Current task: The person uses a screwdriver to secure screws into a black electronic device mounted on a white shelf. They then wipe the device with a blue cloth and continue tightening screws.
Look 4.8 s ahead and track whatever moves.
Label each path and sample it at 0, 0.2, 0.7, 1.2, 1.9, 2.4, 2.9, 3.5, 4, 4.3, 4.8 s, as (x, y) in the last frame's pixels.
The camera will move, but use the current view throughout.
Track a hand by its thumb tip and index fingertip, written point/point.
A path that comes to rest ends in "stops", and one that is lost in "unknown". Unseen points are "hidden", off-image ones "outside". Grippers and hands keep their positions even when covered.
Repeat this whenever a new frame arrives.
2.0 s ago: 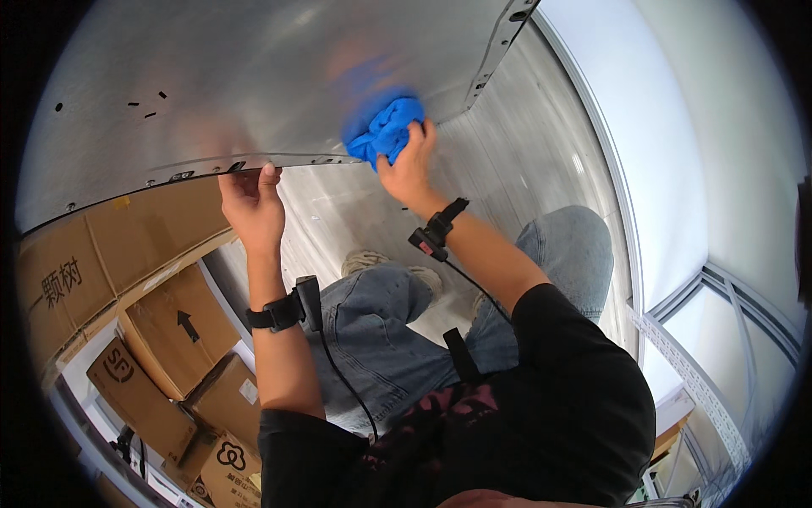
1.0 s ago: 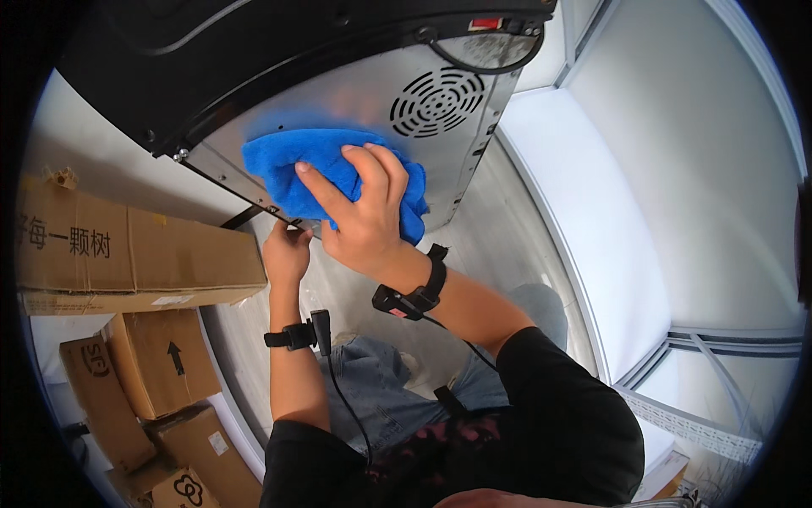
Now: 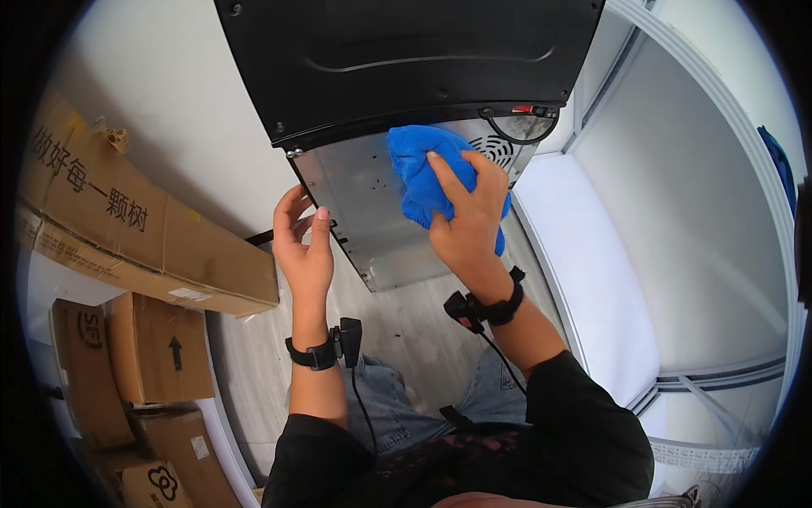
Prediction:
bright blue cloth: (431, 175) (373, 169) (420, 172) (459, 159) (523, 142) (556, 145) (517, 134) (608, 160) hidden hidden hidden
left hand: (322, 209)/(298, 188) (333, 213)/(279, 167) (346, 216)/(287, 158) (340, 214)/(288, 157) (329, 203)/(272, 159) (463, 172)/(498, 113) (461, 177)/(493, 125) (508, 197)/(532, 159) unknown
right hand: (438, 206)/(422, 161) (401, 205)/(371, 157) (437, 192)/(416, 139) (478, 182)/(474, 126) (540, 172)/(541, 120) (575, 160)/(576, 119) (543, 157)/(537, 106) (632, 201)/(638, 134) unknown

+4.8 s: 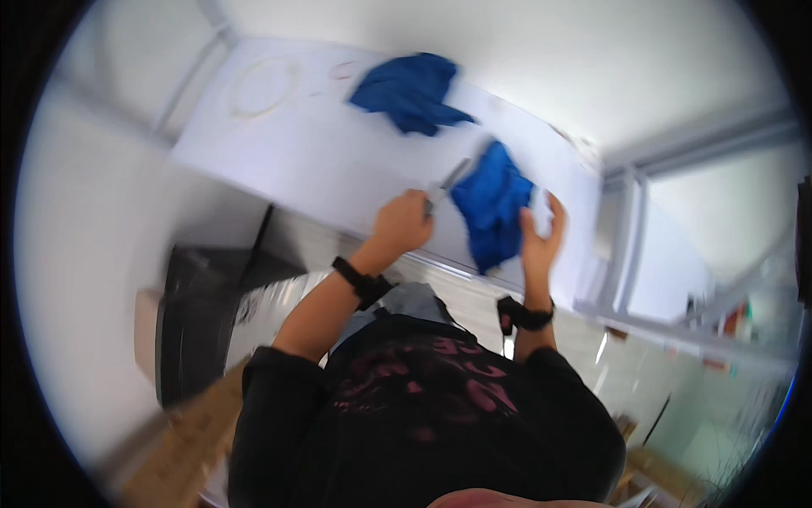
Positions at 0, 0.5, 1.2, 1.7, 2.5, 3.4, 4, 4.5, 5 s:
grey-handled screwdriver: (439, 193) (244, 299) (221, 359) (210, 371) stops
left hand: (431, 219)/(424, 199) (267, 308)/(260, 291) (182, 355)/(187, 336) (176, 346)/(181, 334) (173, 343)/(176, 331) (173, 345)/(181, 342) (173, 346)/(181, 340) stops
right hand: (525, 209)/(548, 194) (286, 286)/(279, 274) (234, 373)/(238, 368) (227, 387)/(227, 376) (221, 382)/(220, 378) (216, 392)/(214, 373) (217, 396)/(216, 375) (217, 388)/(214, 375) (222, 389)/(220, 372)

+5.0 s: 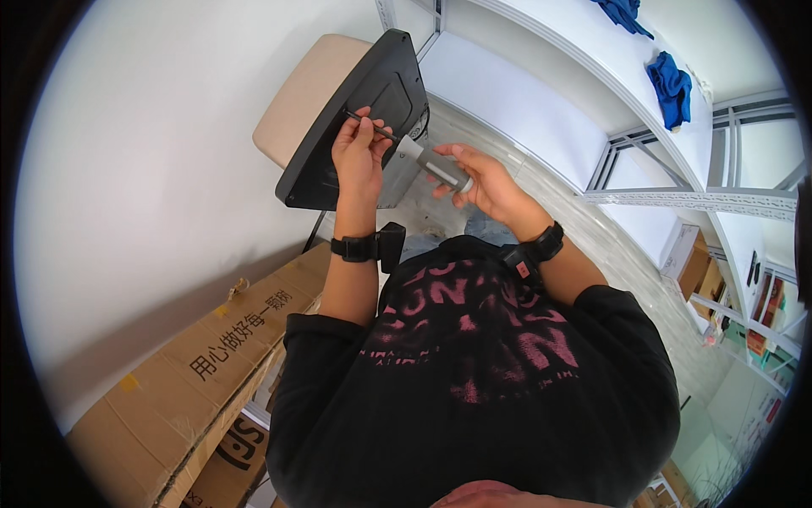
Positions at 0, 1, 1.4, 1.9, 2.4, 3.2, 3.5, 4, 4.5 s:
grey-handled screwdriver: (412, 149) (413, 154) (416, 154) (413, 153) (410, 149) (415, 152) (418, 150) (430, 152) (537, 120)
small black screw: hidden hidden hidden hidden hidden hidden (347, 112) (349, 117) (491, 57)
left hand: (365, 117)/(369, 110) (356, 121)/(364, 107) (349, 122)/(364, 107) (344, 123)/(358, 107) (349, 118)/(359, 108) (357, 114)/(366, 107) (359, 113)/(367, 105) (340, 122)/(365, 109) (476, 58)/(483, 57)
right hand: (452, 164)/(436, 153) (441, 176)/(433, 158) (446, 174)/(435, 156) (444, 169)/(433, 155) (445, 165)/(432, 152) (437, 188)/(429, 153) (441, 187)/(435, 149) (459, 181)/(447, 147) (554, 150)/(548, 127)

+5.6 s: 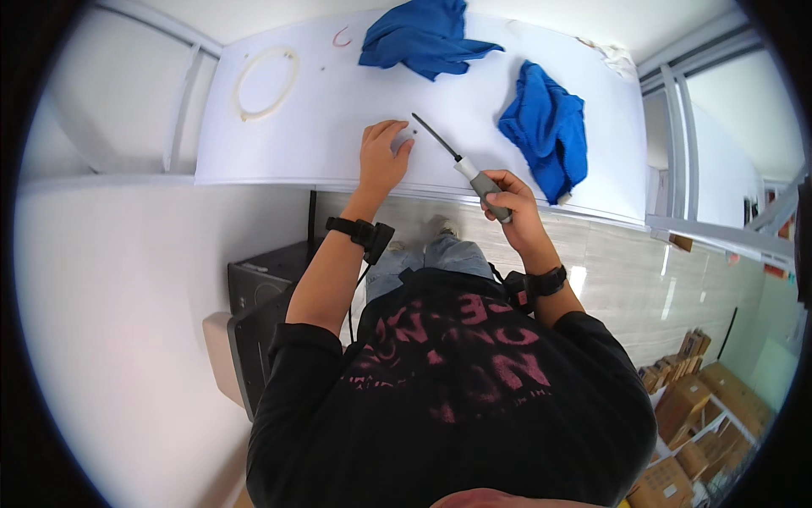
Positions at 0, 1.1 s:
grey-handled screwdriver: (468, 170) (299, 330)
left hand: (407, 139)/(406, 123) (251, 318)/(257, 301)
right hand: (491, 196)/(481, 177) (324, 339)/(316, 328)

